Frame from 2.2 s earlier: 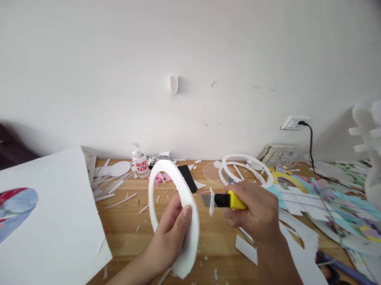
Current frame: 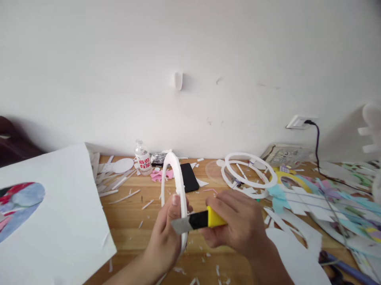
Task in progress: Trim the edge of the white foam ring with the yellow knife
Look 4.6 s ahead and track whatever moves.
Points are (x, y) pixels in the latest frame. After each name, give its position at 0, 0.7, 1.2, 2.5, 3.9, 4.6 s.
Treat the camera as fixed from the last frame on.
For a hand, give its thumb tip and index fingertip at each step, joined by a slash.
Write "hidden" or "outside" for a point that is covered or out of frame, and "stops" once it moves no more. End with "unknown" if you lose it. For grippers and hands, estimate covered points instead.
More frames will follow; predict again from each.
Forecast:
white foam ring: (174, 204) (179, 204) (181, 204) (182, 204) (185, 203) (173, 200)
yellow utility knife: (212, 217) (218, 204) (220, 208) (225, 200) (220, 199) (211, 201)
left hand: (176, 196)/(183, 216) (182, 195)/(187, 219) (182, 197)/(187, 221) (183, 201)/(187, 224) (189, 200)/(192, 221) (176, 184)/(184, 202)
right hand: (200, 221)/(209, 206) (204, 210)/(212, 199) (209, 207)/(215, 197) (213, 199)/(223, 192) (210, 202)/(218, 195) (200, 205)/(211, 199)

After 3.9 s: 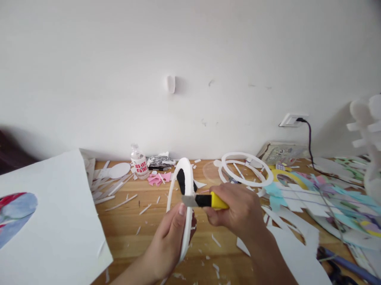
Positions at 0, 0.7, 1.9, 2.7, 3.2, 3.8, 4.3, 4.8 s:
white foam ring: (180, 207) (168, 204) (178, 208) (180, 195) (167, 218) (170, 219) (171, 218) (178, 216)
yellow utility knife: (215, 201) (207, 204) (202, 206) (215, 200) (209, 212) (208, 217) (208, 212) (208, 215)
left hand: (184, 203)/(188, 226) (171, 188)/(180, 206) (175, 195)/(185, 217) (188, 201)/(192, 212) (164, 196)/(179, 215) (172, 199)/(179, 216) (173, 199)/(182, 217) (179, 209)/(186, 226)
right hand: (206, 204)/(214, 197) (196, 209)/(207, 202) (192, 207)/(203, 199) (202, 204)/(212, 196) (196, 221)/(203, 204) (195, 225)/(204, 208) (196, 221)/(203, 205) (198, 224)/(204, 203)

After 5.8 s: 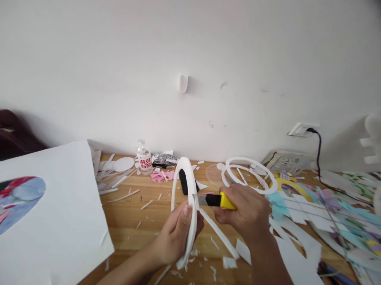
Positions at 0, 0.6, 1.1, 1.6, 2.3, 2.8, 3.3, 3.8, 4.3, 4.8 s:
white foam ring: (184, 210) (171, 202) (162, 193) (145, 196) (154, 199) (154, 201) (143, 200) (149, 200) (146, 199) (153, 198)
yellow utility knife: (224, 201) (235, 223) (203, 203) (203, 202) (206, 201) (205, 201) (196, 204) (216, 192) (195, 205) (204, 202)
left hand: (190, 205)/(193, 227) (177, 194)/(186, 213) (181, 186)/(183, 183) (158, 170)/(160, 168) (173, 176)/(175, 176) (178, 177)/(181, 180) (170, 173)/(173, 176) (178, 180)/(181, 180) (167, 172)/(170, 174) (181, 181)/(184, 182)
right hand: (208, 207)/(218, 197) (225, 235)/(223, 211) (194, 204)/(191, 189) (188, 201)/(187, 191) (188, 202)/(191, 207) (188, 200)/(191, 205) (180, 205)/(185, 205) (196, 197)/(195, 187) (178, 217)/(180, 212) (188, 206)/(189, 208)

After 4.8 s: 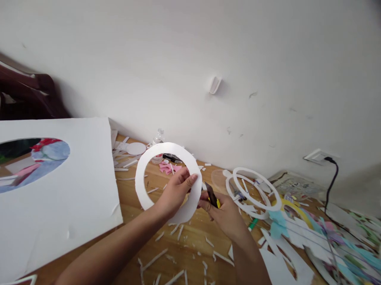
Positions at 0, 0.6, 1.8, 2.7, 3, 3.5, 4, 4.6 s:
white foam ring: (168, 183) (184, 182) (197, 159) (95, 117) (99, 116) (102, 118) (104, 117) (109, 115)
yellow utility knife: (213, 199) (234, 195) (236, 184) (35, 84) (47, 94) (51, 97) (49, 97) (55, 98)
white foam scraps: (174, 253) (174, 253) (174, 253) (162, 259) (169, 262) (172, 260) (172, 262) (166, 267)
left hand: (199, 174)/(199, 175) (212, 205)/(213, 207) (198, 177)/(197, 177) (90, 130)/(86, 130) (91, 128)/(88, 129) (91, 127)/(91, 128) (95, 129)/(96, 130) (97, 133)/(95, 130)
right hand: (198, 199)/(197, 201) (220, 187)/(218, 183) (243, 178)/(237, 176) (126, 189)/(127, 182) (154, 205)/(150, 191) (172, 200)/(172, 184) (168, 222)/(161, 212) (140, 225)/(135, 213)

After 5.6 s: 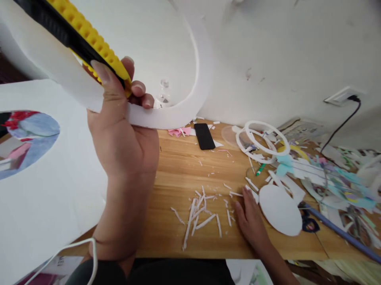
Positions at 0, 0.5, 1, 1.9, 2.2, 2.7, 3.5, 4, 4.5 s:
white foam ring: (116, 40) (123, 50) (130, 53) (132, 53) (125, 52) (125, 42) (130, 53) (125, 51) (129, 53)
yellow utility knife: (68, 30) (84, 42) (94, 46) (95, 45) (92, 44) (82, 33) (100, 47) (92, 46) (98, 47)
white foam scraps: (201, 214) (204, 212) (204, 210) (198, 212) (201, 214) (201, 215) (195, 216) (186, 213) (183, 213)
left hand: (102, 71)/(104, 59) (104, 67)/(107, 59) (114, 68)/(116, 62) (112, 69)/(114, 62) (107, 65)/(107, 57) (106, 65)/(108, 56) (102, 66)/(108, 55) (98, 63)/(106, 54) (104, 67)/(108, 55)
right hand: (238, 205)/(242, 190) (232, 194)/(239, 181) (226, 195)/(222, 181) (206, 197)/(199, 180) (223, 183)/(214, 173) (198, 196)/(188, 182) (186, 219)/(196, 191) (176, 211)/(174, 195) (173, 204)/(170, 188)

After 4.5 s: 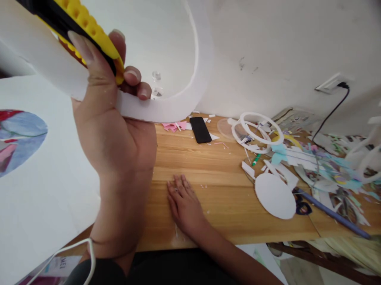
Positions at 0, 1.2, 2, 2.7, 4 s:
white foam ring: (110, 32) (129, 27) (130, 40) (144, 40) (154, 59)
yellow utility knife: (73, 22) (81, 13) (100, 30) (115, 27) (121, 37)
left hand: (83, 48)/(86, 32) (109, 52)/(112, 41) (101, 43)/(104, 30) (133, 56)/(134, 50) (143, 72)/(146, 67)
right hand: (172, 197)/(168, 182) (244, 230)/(243, 211) (153, 228)/(150, 201) (269, 257)/(281, 236) (222, 230)/(232, 211)

